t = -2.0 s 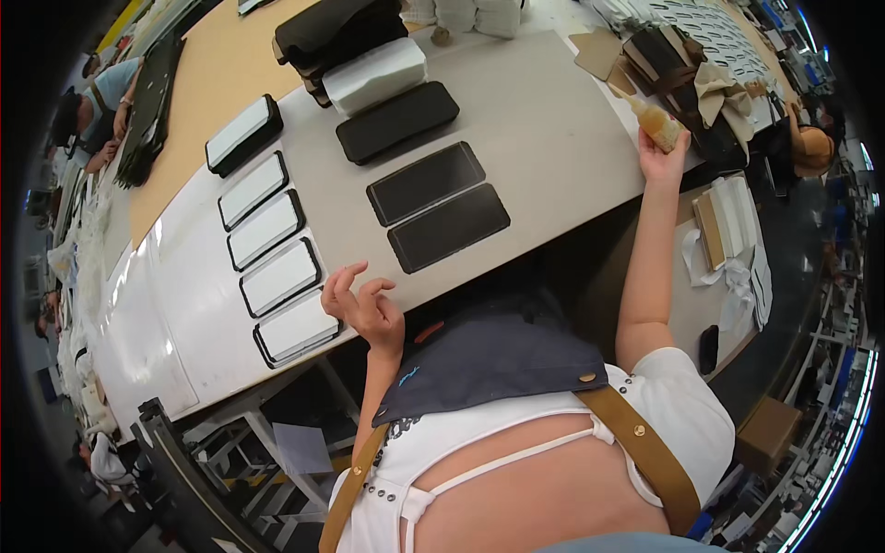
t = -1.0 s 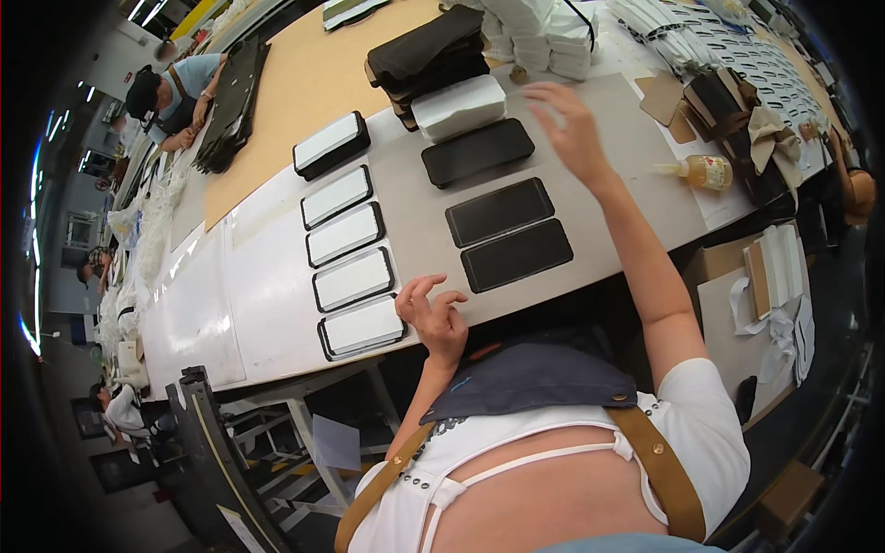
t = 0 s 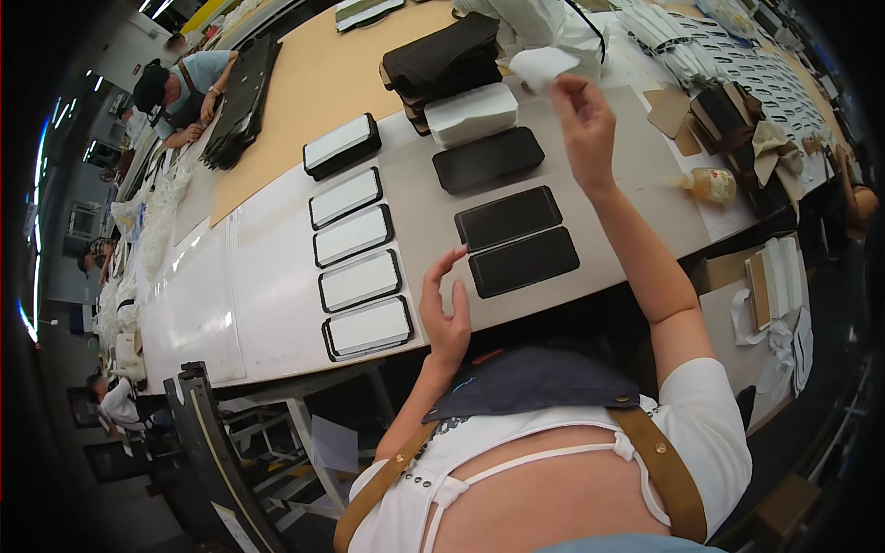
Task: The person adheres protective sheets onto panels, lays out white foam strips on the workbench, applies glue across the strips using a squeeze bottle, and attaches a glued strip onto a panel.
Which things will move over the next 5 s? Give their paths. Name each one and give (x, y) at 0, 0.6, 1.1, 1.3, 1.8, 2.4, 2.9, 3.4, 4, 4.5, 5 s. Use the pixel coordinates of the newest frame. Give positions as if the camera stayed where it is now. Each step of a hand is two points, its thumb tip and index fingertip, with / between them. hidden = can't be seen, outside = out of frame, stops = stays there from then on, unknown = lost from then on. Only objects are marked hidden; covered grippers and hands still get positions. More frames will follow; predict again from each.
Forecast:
thin white protective sheet: (542, 65) (486, 221) (521, 254) stops
left hand: (459, 284)/(450, 250) (473, 223)/(492, 209) (490, 279)/(476, 286) (492, 283)/(475, 286) (493, 284)/(475, 288) (493, 281)/(468, 263) (493, 281)/(496, 259) (516, 284)/(496, 243) (543, 322)/(520, 263) (509, 303)/(474, 257) (474, 280)/(477, 264)
right hand: (552, 91)/(552, 81) (545, 218)/(529, 218) (559, 255)/(574, 250) (561, 261)/(575, 253) (560, 261)/(575, 252) (564, 253)/(576, 251) (564, 254)/(559, 238) (542, 266)/(542, 231) (531, 320)/(534, 261) (549, 282)/(571, 221) (475, 117)/(468, 108)

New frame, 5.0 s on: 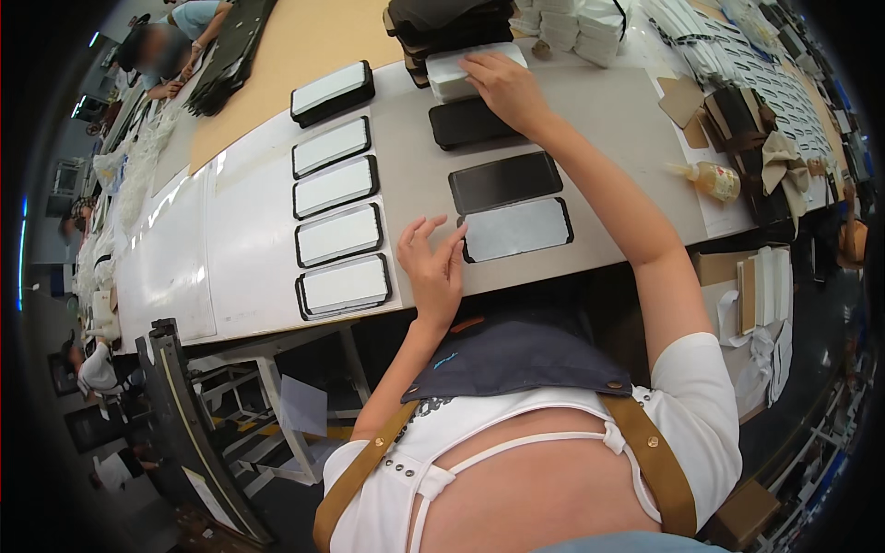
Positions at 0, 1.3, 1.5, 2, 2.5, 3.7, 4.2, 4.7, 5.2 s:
thin white protective sheet: (474, 64) (459, 161) (478, 160) (502, 160) (503, 179) stops
left hand: (459, 245)/(464, 229) (453, 169)/(469, 151) (469, 168)/(481, 155) (470, 185)/(463, 184) (466, 201)/(451, 200) (470, 202)/(468, 181) (471, 203)/(470, 186) (474, 195)/(459, 168) (513, 220)/(470, 172)
right hand: (475, 75)/(470, 65) (528, 169)/(532, 136) (538, 158)/(517, 159) (543, 163)/(553, 169) (538, 184)/(555, 175) (542, 171)/(555, 174) (544, 168)/(552, 168) (547, 169)/(543, 152) (525, 202)/(535, 155)

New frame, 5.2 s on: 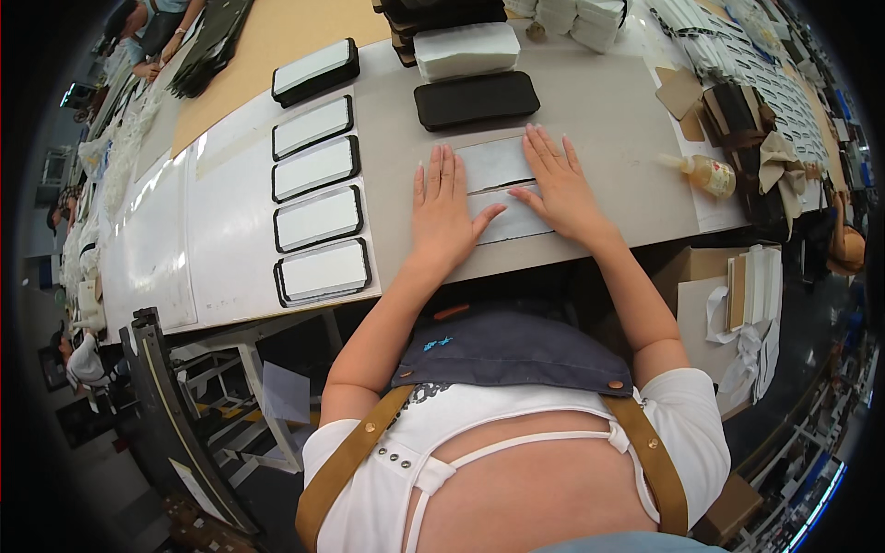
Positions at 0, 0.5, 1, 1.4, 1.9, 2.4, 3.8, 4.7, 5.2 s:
brown cardboard strip: hidden hidden hidden hidden hidden (735, 269) (750, 357) stops
stack of white foam strips: hidden hidden hidden hidden hidden hidden (739, 287) (653, 218) (510, 122)
left hand: (500, 206)/(457, 154) (499, 232)/(463, 177) (496, 213)/(461, 162) (473, 198)/(433, 151) (400, 174)/(405, 173) (404, 176)/(404, 157) (408, 176)/(414, 164) (538, 190)/(545, 146) (469, 121)/(479, 123)
right hand: (514, 188)/(526, 139) (514, 224)/(527, 164) (513, 201)/(533, 140) (513, 193)/(541, 134) (606, 167)/(601, 160) (727, 275)/(738, 275) (738, 295)/(745, 291) (669, 228)/(668, 207) (564, 129)/(552, 137)

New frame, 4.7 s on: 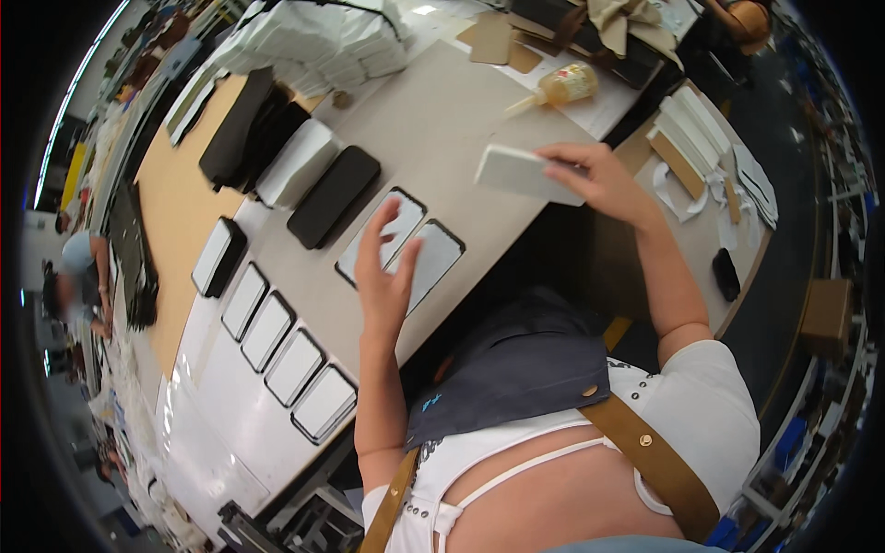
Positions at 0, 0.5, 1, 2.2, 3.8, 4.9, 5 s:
stack of white foam strips: (531, 174) (360, 200) (359, 200) (342, 221) (330, 228) (338, 228) (344, 230)
left hand: (416, 237)/(393, 200) (331, 225)/(343, 216) (328, 225)/(337, 218) (349, 227)/(352, 221) (315, 234)/(335, 202) (334, 227)/(342, 204) (336, 226)/(344, 204)
right hand: (551, 171)/(538, 153) (400, 171)/(400, 183) (401, 168)/(399, 176) (380, 204)/(378, 210) (368, 244)/(371, 237) (380, 221)/(377, 208) (386, 190)/(389, 180)

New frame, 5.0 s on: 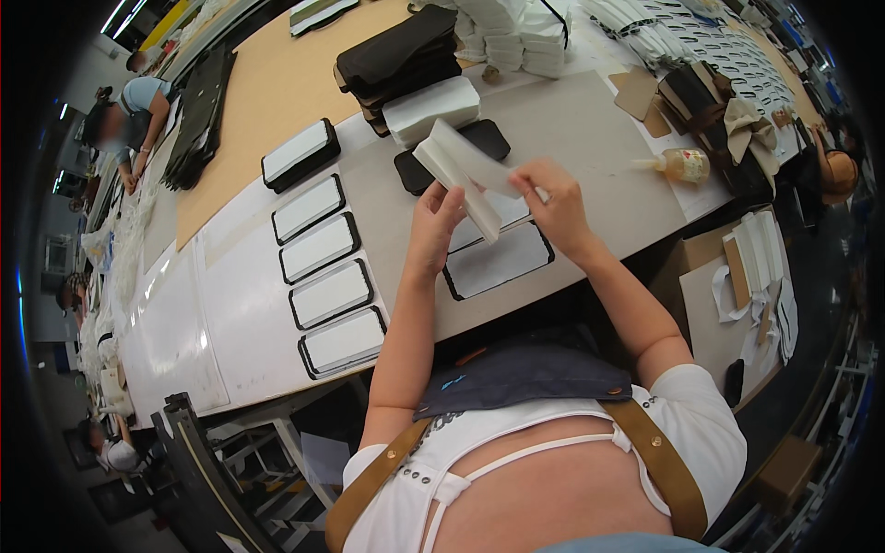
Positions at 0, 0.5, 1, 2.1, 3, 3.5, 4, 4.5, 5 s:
stack of white foam strips: (458, 189) (457, 186) (461, 188) (472, 194) (476, 195) stops
white foam strip: (474, 159) (522, 138) stops
white foam strip: hidden hidden hidden hidden hidden (584, 102) (581, 123) stops
left hand: (459, 182)/(464, 167) (457, 181)/(464, 167) (464, 183)/(469, 168) (474, 185)/(483, 174) (478, 189)/(485, 175) (474, 187)/(486, 175) (478, 190)/(488, 178) stops
right hand: (516, 175)/(520, 169) (544, 145)/(548, 135) (542, 148)/(544, 137) (571, 127)/(580, 130) (483, 211)/(496, 201) (593, 95)/(595, 99) (588, 120)/(596, 122) (523, 164)/(533, 158) (520, 180)/(527, 176)

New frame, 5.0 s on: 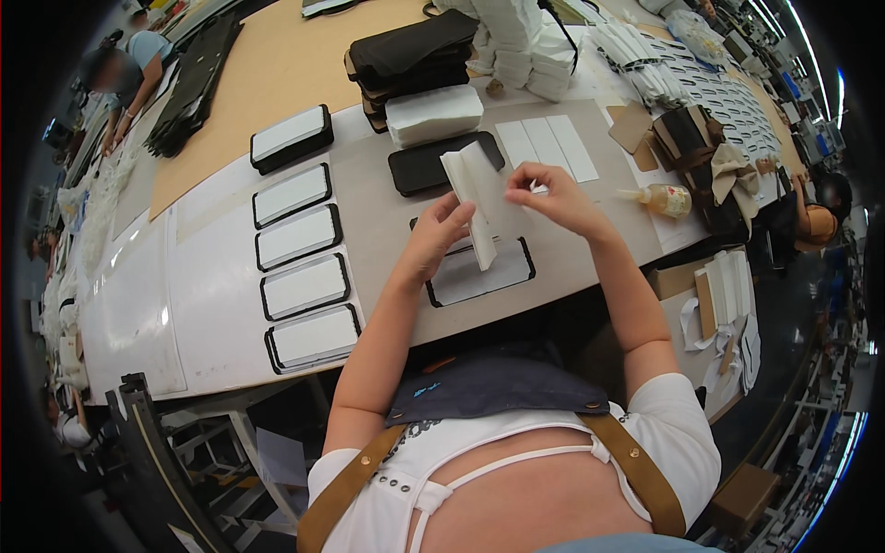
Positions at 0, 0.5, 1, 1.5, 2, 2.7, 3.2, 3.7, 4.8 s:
stack of white foam strips: (469, 209) (467, 207) (469, 208) (467, 209) (475, 215) (473, 213) (479, 218) (489, 227) (481, 222)
white foam strip: (492, 187) (597, 142) stops
white foam strip: hidden hidden hidden hidden (512, 231) (559, 234) (566, 223) stops
white foam strip: hidden hidden hidden hidden hidden hidden hidden (501, 241) (580, 229)
left hand: (472, 202)/(480, 190) (468, 198)/(478, 187) (469, 198)/(479, 189) (472, 204)/(478, 191) (482, 213)/(487, 197) (478, 207)/(483, 194) (488, 214)/(490, 198) (497, 233)/(501, 210) (486, 219)/(496, 205)
right hand: (512, 195)/(518, 192) (603, 139)/(609, 143) (601, 146)/(608, 145) (522, 178)/(530, 175) (495, 226)/(506, 224) (565, 237)/(577, 239) (524, 242)/(540, 229) (494, 261)/(513, 248) (594, 233)/(602, 235)

